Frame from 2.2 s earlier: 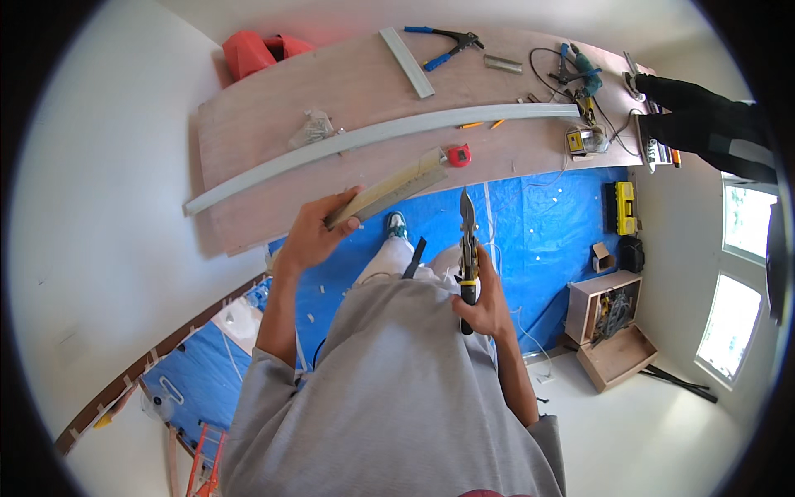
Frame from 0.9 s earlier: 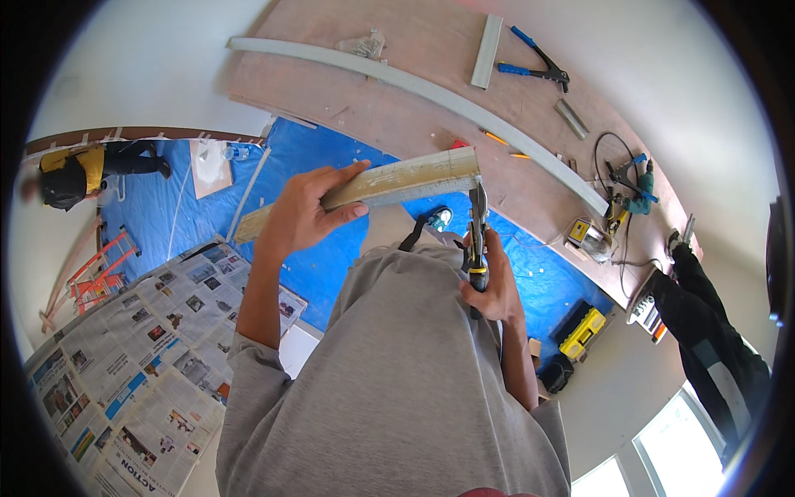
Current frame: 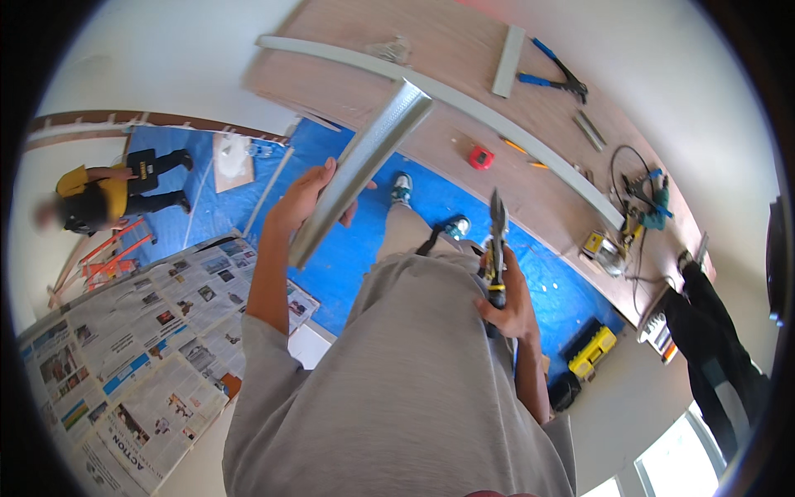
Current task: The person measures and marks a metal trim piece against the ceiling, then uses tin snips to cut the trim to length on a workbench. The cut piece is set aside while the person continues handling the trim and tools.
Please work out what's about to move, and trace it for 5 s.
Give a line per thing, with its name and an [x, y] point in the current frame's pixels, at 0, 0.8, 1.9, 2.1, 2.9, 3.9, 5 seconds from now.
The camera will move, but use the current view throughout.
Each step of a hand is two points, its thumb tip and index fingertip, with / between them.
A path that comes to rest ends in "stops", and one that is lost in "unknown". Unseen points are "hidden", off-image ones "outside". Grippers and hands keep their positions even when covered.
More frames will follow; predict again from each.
short metal trim channel: [358, 168] [344, 118] [457, 113] [470, 97] [487, 76] [486, 91] [470, 133]
yellow and black tin snips: [496, 258] [481, 252] [482, 155] [474, 150] [399, 210] [401, 216] [382, 228]
left hand: [329, 154]/[364, 195] [350, 157]/[370, 148] [488, 100]/[505, 97] [467, 85]/[481, 58] [512, 74]/[518, 79] [513, 87]/[519, 98] [490, 127]/[493, 140]
right hand: [482, 304]/[493, 244] [466, 298]/[479, 240] [414, 188]/[437, 137] [399, 184]/[432, 137] [376, 256]/[411, 198] [383, 260]/[412, 202] [358, 266]/[402, 228]

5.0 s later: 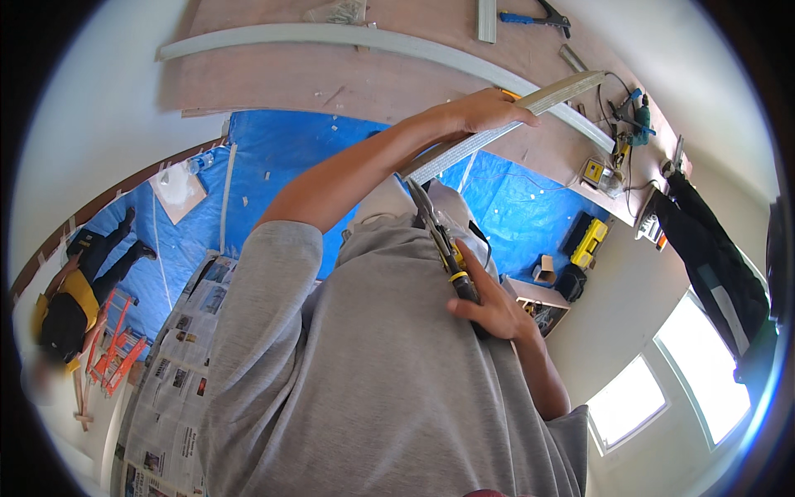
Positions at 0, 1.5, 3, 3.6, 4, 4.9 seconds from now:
short metal trim channel: [507, 121] [534, 119] [540, 129] [542, 144] [532, 143] [534, 111]
yellow and black tin snips: [447, 251] [453, 246] [465, 241] [459, 248] [455, 249] [456, 228]
left hand: [541, 123]/[527, 122] [572, 132]/[547, 121] [583, 142]/[548, 129] [579, 158]/[552, 138] [568, 154]/[542, 138] [575, 111]/[557, 114]
right hand: [447, 304]/[461, 239] [455, 310]/[449, 248] [463, 304]/[454, 261] [461, 306]/[449, 249] [453, 307]/[468, 248] [451, 281]/[451, 253]

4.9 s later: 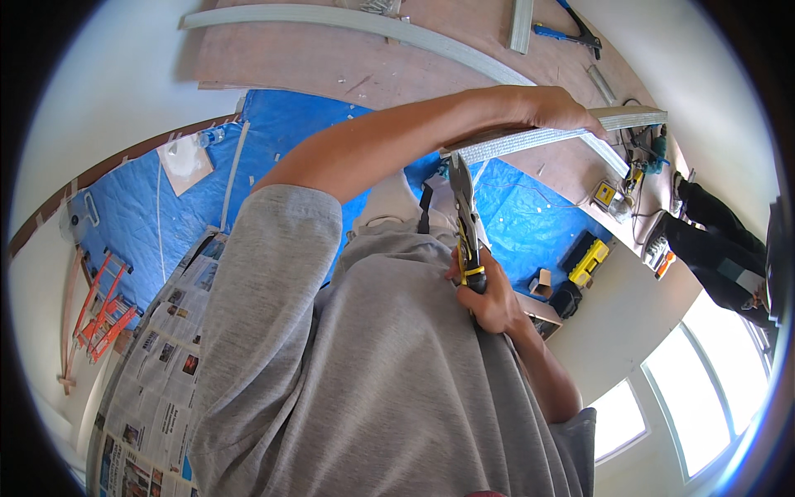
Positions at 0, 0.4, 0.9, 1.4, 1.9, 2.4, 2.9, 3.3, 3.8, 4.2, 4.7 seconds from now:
short metal trim channel: [559, 128] [557, 134] [554, 140] [529, 142] [497, 161] [497, 152] stops
yellow and black tin snips: [468, 236] [468, 235] [466, 237] [443, 204] [413, 200] [422, 158] [429, 160] [427, 173] [424, 172] stops
left hand: [601, 135]/[582, 134] [599, 142]/[579, 134] [595, 152]/[570, 139] [543, 148]/[523, 136] [497, 170]/[489, 157] [490, 151]/[491, 149] [485, 152]/[496, 139] [419, 190]/[409, 179] [411, 186]/[414, 183] [423, 187]/[417, 196] [430, 188]/[417, 203]
right hand: [458, 289]/[460, 260] [458, 288]/[461, 264] [457, 289]/[461, 271] [436, 232]/[444, 216] [407, 220]/[414, 208] [402, 188]/[400, 180] [408, 187]/[404, 185] [412, 187]/[413, 187] [404, 184]/[409, 187] [429, 177]/[429, 180] [452, 139]/[449, 122]

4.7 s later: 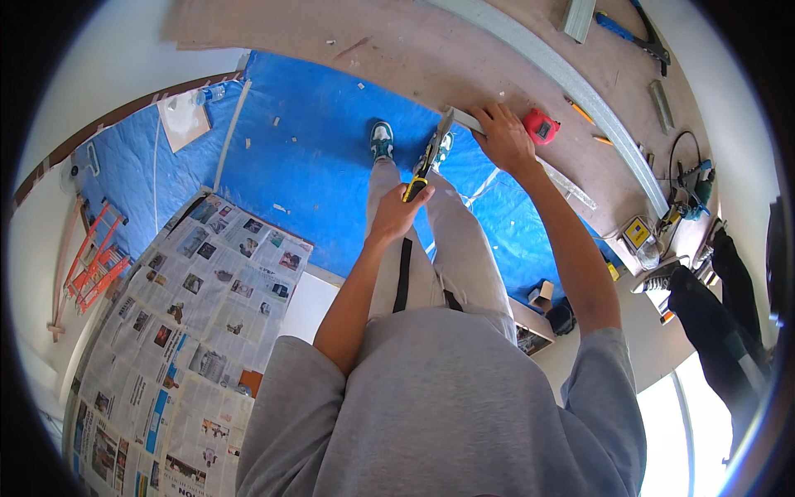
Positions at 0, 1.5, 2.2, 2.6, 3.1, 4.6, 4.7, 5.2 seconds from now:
left hand: [431, 190]/[413, 203] [416, 198]/[423, 193] [421, 200]/[414, 190] [423, 199]/[416, 193] [421, 200]/[414, 204] [417, 215]/[417, 194] [420, 212]/[417, 189] [422, 209]/[419, 188]

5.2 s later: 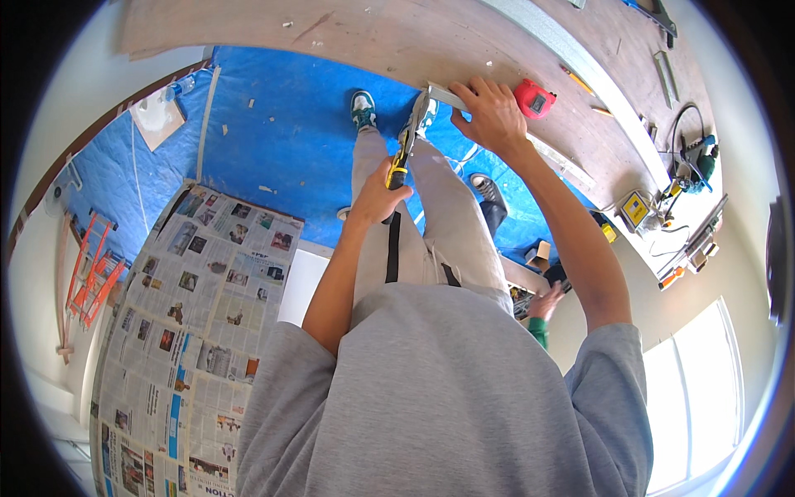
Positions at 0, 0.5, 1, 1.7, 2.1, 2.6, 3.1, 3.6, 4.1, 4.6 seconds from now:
short metal trim channel: [517, 132] [516, 131] [516, 131] [516, 131] [516, 131] [521, 133] [518, 131] [541, 208] [560, 268] [557, 289]
yellow and black tin snips: [404, 149] [404, 148] [403, 148] [406, 150] [405, 147] [400, 150] [307, 83] [387, 33] [401, 30] [401, 30]
left hand: [408, 189]/[403, 167] [408, 186]/[398, 167] [405, 180]/[397, 174] [411, 190]/[396, 164] [407, 183]/[398, 170] [402, 187]/[394, 171] [318, 122]/[284, 96] [361, 65]/[343, 9] [597, 141]/[612, 130] [656, 166]/[664, 181]
right hand: [459, 109]/[455, 88] [459, 110]/[454, 88] [459, 110]/[453, 87] [459, 109]/[454, 87] [458, 111]/[452, 87] [453, 115]/[449, 88] [448, 103]/[445, 88] [512, 172]/[511, 158] [563, 235]/[563, 227] [565, 266]/[567, 257]

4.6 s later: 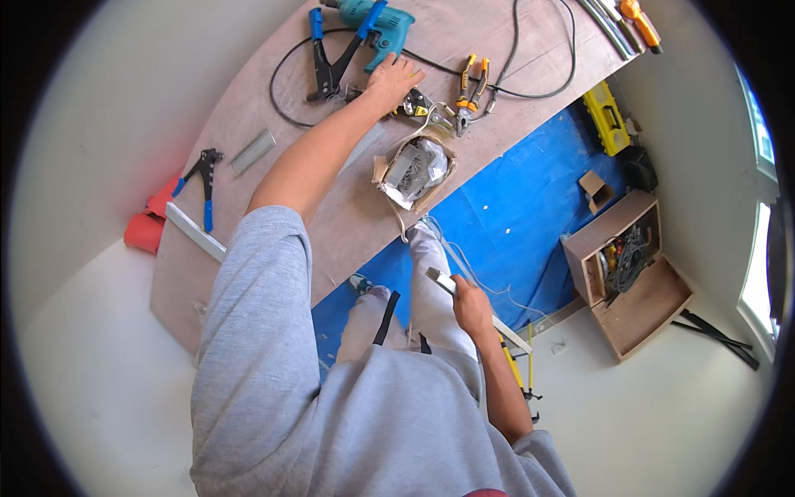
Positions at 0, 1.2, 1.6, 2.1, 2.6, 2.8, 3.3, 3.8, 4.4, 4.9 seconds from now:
short metal trim channel: [479, 311] [421, 291] [343, 297] [316, 290] stops
yellow and black tin snips: [416, 107] [282, 283] [335, 364] [349, 352] [338, 336] [338, 332] [336, 333] [336, 334] [328, 331] [333, 328]
red tape measure: [281, 296] [281, 296] [281, 296] [288, 284] [276, 268] stops
left hand: [393, 95]/[422, 70] [285, 317]/[287, 274] [338, 390]/[331, 362] [350, 371]/[338, 350] [340, 355]/[327, 337] [340, 351]/[328, 334] [336, 352]/[328, 331] [333, 352]/[334, 335] [327, 342]/[333, 339] [334, 341]/[337, 340]
right hand: [456, 291]/[452, 280] [391, 279]/[384, 268] [316, 305]/[307, 302] [302, 300]/[297, 299] stops

